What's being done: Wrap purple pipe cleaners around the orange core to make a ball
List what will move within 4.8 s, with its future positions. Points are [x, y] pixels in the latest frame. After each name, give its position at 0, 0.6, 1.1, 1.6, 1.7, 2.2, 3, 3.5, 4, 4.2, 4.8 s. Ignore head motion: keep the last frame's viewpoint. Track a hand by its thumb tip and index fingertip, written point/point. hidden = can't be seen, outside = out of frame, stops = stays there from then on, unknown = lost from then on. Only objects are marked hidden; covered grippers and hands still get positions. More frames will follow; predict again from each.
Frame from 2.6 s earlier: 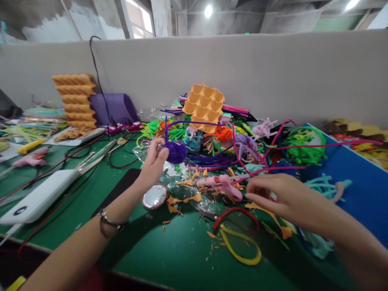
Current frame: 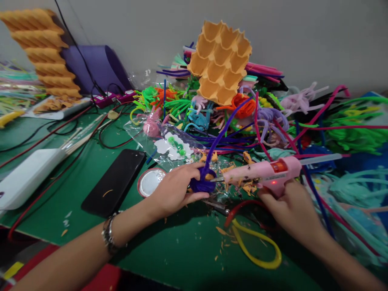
purple pipe cleaner ball with orange core: [203, 181] [200, 179] [192, 168] [196, 172] [197, 173] [198, 169] hidden hidden [266, 142] [257, 138] [260, 137]
pink hot glue gun: [269, 174] [270, 174] [250, 171] [242, 170] [243, 171] [269, 182] stops
left hand: [210, 195]/[201, 184] [205, 193]/[194, 184] [197, 180]/[185, 169] [200, 185]/[192, 171] [201, 184]/[193, 171] [205, 182]/[200, 174] unknown
right hand: [259, 186]/[276, 201] [260, 185]/[272, 197] [248, 178]/[248, 176] [246, 182]/[242, 171] [250, 184]/[246, 168] [335, 168]/[334, 153] unknown

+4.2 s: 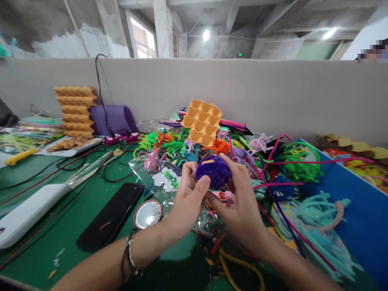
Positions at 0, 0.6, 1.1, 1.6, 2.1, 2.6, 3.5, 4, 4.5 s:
purple pipe cleaner ball with orange core: [213, 172] [215, 172] [209, 182] [210, 184] [209, 188] [208, 184] [191, 164] [197, 169] [198, 171]
left hand: [208, 173]/[199, 173] [222, 194]/[212, 144] [213, 199]/[221, 165] [216, 211]/[217, 173] [220, 217]/[228, 167] [218, 206]/[223, 172] [180, 153]/[211, 157] [188, 159]/[214, 168] [188, 159]/[213, 169]
right hand: [208, 190]/[218, 156] [216, 184]/[215, 156] [214, 192]/[213, 164] [212, 197]/[215, 169] [219, 193]/[211, 175] [225, 191]/[218, 180] [213, 189]/[205, 191] [207, 194]/[208, 209] [205, 196]/[203, 205]

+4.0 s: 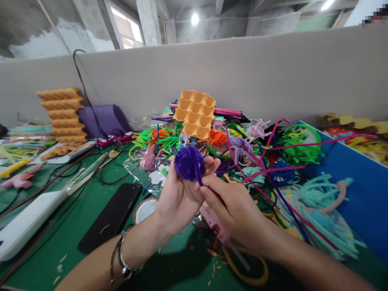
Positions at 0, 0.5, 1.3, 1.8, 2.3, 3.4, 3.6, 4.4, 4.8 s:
purple pipe cleaner ball with orange core: [189, 163] [191, 165] [202, 172] [201, 176] [188, 166] [180, 162] [179, 162] [187, 164] [179, 161]
left hand: [179, 154]/[207, 160] [179, 154]/[206, 161] [212, 191]/[211, 162] [211, 192]/[208, 164] [198, 169]/[191, 161] [187, 166]/[182, 156] [186, 166]/[182, 155] [194, 171]/[189, 159] [186, 167]/[182, 155]
right hand: [201, 188]/[203, 204] [201, 190]/[200, 199] [215, 188]/[209, 156] [214, 173]/[220, 182] [273, 157]/[266, 124] [228, 164]/[217, 138] [228, 171]/[215, 141] [232, 166]/[219, 151] [222, 179]/[212, 177]

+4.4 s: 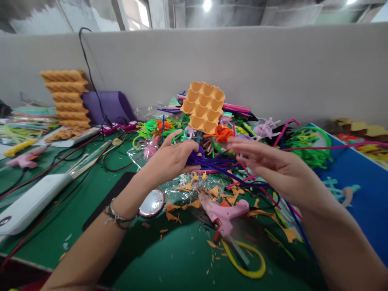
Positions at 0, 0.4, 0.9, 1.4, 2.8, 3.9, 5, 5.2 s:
purple pipe cleaner ball with orange core: [193, 158] [185, 153] [178, 149] [180, 151] [200, 175] [193, 204] [207, 213] [206, 214]
left hand: [200, 165]/[196, 153] [192, 160]/[188, 148] [185, 155]/[180, 144] [183, 156]/[180, 144] [209, 181]/[200, 171] [188, 187]/[188, 191] [206, 224]/[202, 204] [206, 230]/[205, 204]
right hand: [244, 163]/[231, 146] [230, 175]/[218, 172] [238, 169]/[241, 178] [276, 141]/[280, 147] [302, 130]/[307, 142] [266, 138]/[266, 123] [226, 196]/[222, 203] [226, 200]/[222, 206]

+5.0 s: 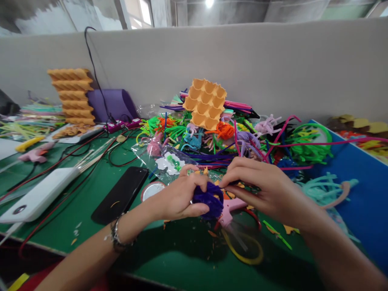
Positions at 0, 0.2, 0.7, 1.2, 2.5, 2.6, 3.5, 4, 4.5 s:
purple pipe cleaner ball with orange core: [209, 200] [208, 200] [210, 211] [209, 215] [192, 184] [194, 187] [197, 191] [195, 190] [191, 183]
pink hot glue gun: [229, 209] [229, 209] [229, 209] [229, 209] [252, 188] [254, 190] [251, 194] [253, 192] [248, 185]
left hand: [208, 209]/[204, 193] [208, 214]/[207, 192] [213, 227]/[209, 206] [209, 221]/[206, 205] [192, 188]/[188, 181] [194, 192]/[190, 185] [201, 202]/[196, 193] [199, 200]/[195, 191] [193, 194]/[188, 186]
right hand: [226, 185]/[222, 191] [227, 188]/[222, 193] [224, 193]/[221, 200] [215, 185]/[209, 185] [235, 190]/[239, 189] [235, 194]/[239, 191] [237, 197]/[240, 195] [239, 196]/[243, 196] [241, 193]/[242, 193]

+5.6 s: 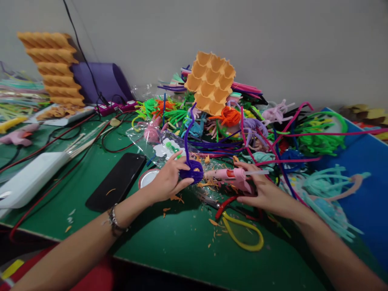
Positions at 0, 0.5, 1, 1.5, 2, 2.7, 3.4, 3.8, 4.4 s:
purple pipe cleaner ball with orange core: [192, 171] [203, 176] [203, 166] [204, 167] [229, 155] [248, 150] [236, 160] [222, 143] [229, 146]
pink hot glue gun: [232, 177] [242, 179] stops
left hand: [193, 181]/[190, 171] [209, 189]/[201, 179] [206, 181]/[199, 169] [204, 184]/[192, 166] [224, 158]/[207, 148] [260, 174]/[253, 136] [239, 178]/[242, 145] [226, 157]/[227, 132] [236, 173]/[240, 134]
right hand: [235, 195]/[231, 167] [251, 171]/[230, 164] [235, 171]/[224, 176] [237, 167]/[222, 172] [221, 183]/[251, 150] [243, 162]/[255, 139] [241, 170]/[242, 151] [258, 145]/[250, 141] [261, 156]/[258, 153]

